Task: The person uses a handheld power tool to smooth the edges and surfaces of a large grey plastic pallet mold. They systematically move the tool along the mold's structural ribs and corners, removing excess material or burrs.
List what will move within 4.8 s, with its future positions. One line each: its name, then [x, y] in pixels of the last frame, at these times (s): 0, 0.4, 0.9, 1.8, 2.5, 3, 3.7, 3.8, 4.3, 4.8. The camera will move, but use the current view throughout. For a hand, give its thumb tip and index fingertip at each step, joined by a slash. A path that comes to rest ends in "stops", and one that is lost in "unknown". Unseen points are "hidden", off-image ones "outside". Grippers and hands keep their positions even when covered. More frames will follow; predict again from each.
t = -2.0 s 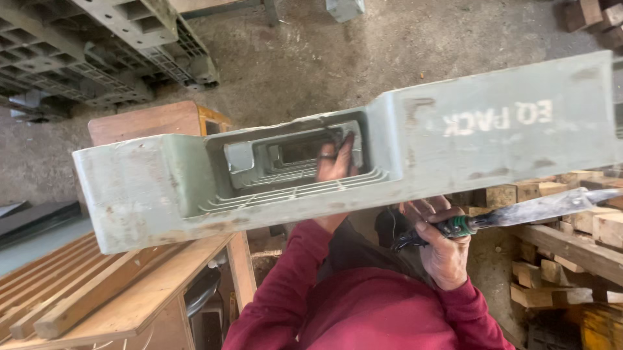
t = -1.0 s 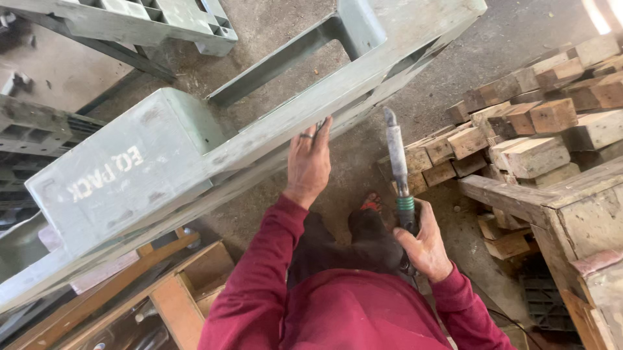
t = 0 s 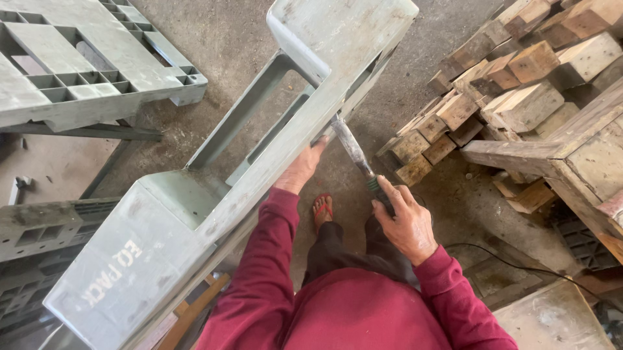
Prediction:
left hand: [328, 139]/[310, 132] [329, 140]/[311, 128] [329, 137]/[315, 123] [316, 140]/[317, 130] [317, 141]/[308, 135] [313, 144]/[315, 133] [312, 143]/[323, 132] [312, 143]/[323, 131] [328, 140]/[307, 143] [329, 139]/[312, 135]

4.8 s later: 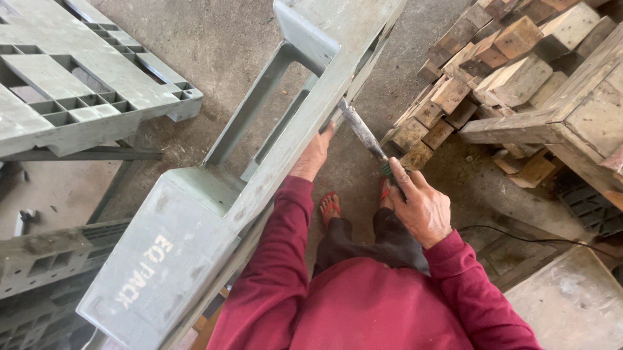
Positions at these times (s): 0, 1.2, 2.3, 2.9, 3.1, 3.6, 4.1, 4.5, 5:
green-handled soldering iron: [379, 154] [383, 165] [388, 158] [384, 162] stops
grey plastic pallet marked EQ PACK: [175, 266] [185, 272] [183, 277] [169, 275] [169, 275] [171, 277] [177, 279] stops
left hand: [334, 126]/[316, 125] [340, 126]/[321, 120] [332, 134]/[331, 122] [331, 129]/[313, 120] [331, 127]/[314, 119] [332, 128]/[316, 127] [329, 134]/[326, 124] [327, 137]/[329, 126] [334, 131]/[316, 115]
right hand: [392, 188]/[392, 158] [394, 201]/[402, 169] [399, 190]/[413, 158] [398, 195]/[405, 162] [394, 200]/[404, 167] [394, 201]/[406, 168] [389, 195]/[404, 164] stops

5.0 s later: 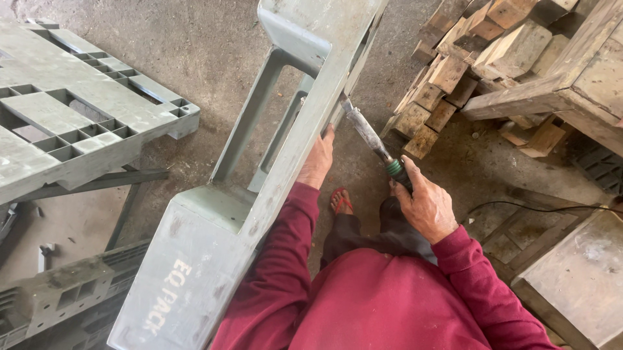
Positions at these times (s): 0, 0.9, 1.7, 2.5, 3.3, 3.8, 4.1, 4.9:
green-handled soldering iron: [386, 157] [372, 155] [370, 155] [371, 156] [371, 159] [374, 169] [365, 158] [364, 156]
left hand: [333, 129]/[314, 114] [332, 129]/[322, 129] [330, 128]/[321, 126] [331, 127]/[323, 126] [331, 127]/[331, 124] [333, 124]/[327, 124] [332, 126]/[326, 127] [331, 126]/[322, 124]
right hand: [397, 186]/[405, 156] [384, 184]/[379, 186] [384, 184]/[373, 179] [385, 186]/[371, 180] [383, 188]/[369, 182] [385, 199]/[369, 190] [378, 187]/[363, 183] [376, 184]/[371, 189]

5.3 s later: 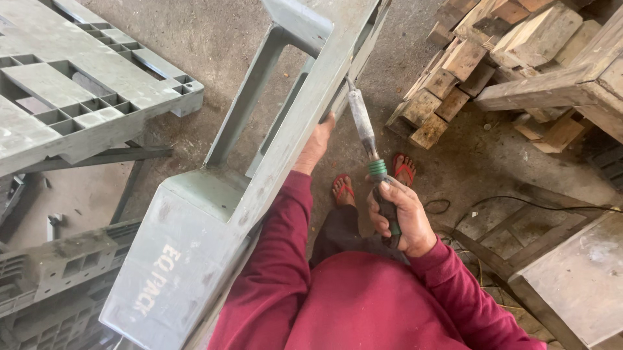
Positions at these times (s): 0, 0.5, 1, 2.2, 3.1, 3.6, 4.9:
green-handled soldering iron: [373, 154] [373, 160] [373, 138] [367, 137] [368, 147] [372, 143] [364, 141]
right hand: [386, 184]/[371, 180] [396, 187]/[370, 190] [399, 173]/[374, 173] [397, 168]/[371, 171] [393, 183]/[368, 185] [405, 175]/[376, 177] [386, 174]/[362, 175]

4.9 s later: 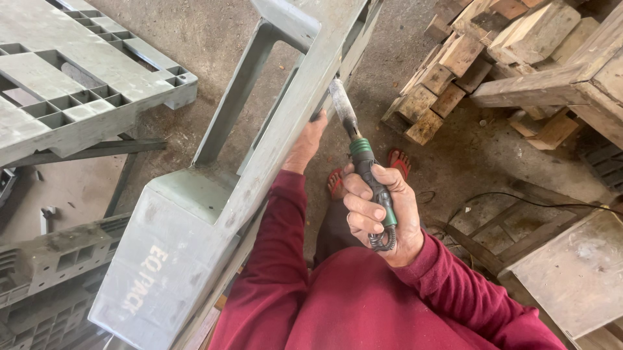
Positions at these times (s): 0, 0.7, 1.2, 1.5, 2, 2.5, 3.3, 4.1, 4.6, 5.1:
green-handled soldering iron: [356, 136] [359, 136] [361, 137] [363, 138] [364, 139] [367, 164] [357, 144] [368, 156] [359, 137] [371, 127]
left hand: [320, 116]/[316, 114] [320, 115]/[320, 113] [318, 116]/[320, 112] [317, 117]/[320, 110] [316, 117]/[320, 109] [322, 114]/[322, 110] [321, 111]/[311, 98] [295, 95]/[289, 75] [299, 98]/[277, 72] [295, 127]/[289, 117]
right hand: [379, 170]/[354, 171] [384, 169]/[359, 170] [387, 170]/[360, 172] [388, 170]/[363, 171] [391, 171]/[364, 172] [377, 208]/[362, 202] [359, 186]/[355, 179] [371, 198]/[359, 190] [388, 168]/[360, 174] [400, 152]/[373, 164]

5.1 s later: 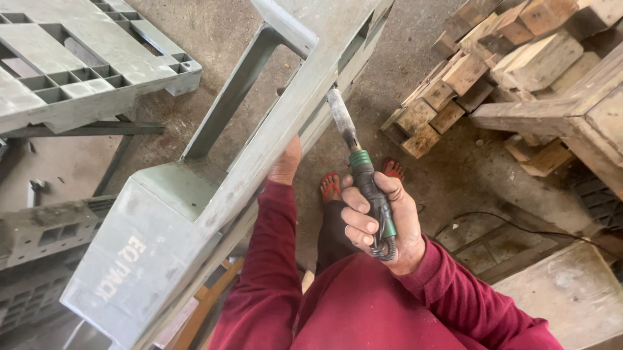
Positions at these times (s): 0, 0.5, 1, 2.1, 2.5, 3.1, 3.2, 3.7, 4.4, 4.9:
green-handled soldering iron: [355, 148] [352, 146] [355, 148] [361, 151] [367, 154] [408, 166] [409, 169] [378, 178] stops
left hand: [289, 131]/[284, 120] [293, 116]/[286, 92] [295, 112]/[289, 92] [301, 117]/[295, 85] [296, 110]/[285, 79] [330, 104]/[331, 83] [331, 103]/[330, 80] [320, 96]/[320, 74] [328, 97]/[327, 73] [329, 98]/[329, 75]
right hand: [381, 175]/[353, 184] [369, 183]/[351, 183] [374, 186]/[354, 185] [382, 189]/[359, 188] [391, 192]/[366, 192] [409, 212]/[395, 201] [403, 213]/[394, 202] [381, 209]/[380, 191] [379, 207]/[380, 189] [379, 205]/[378, 188]

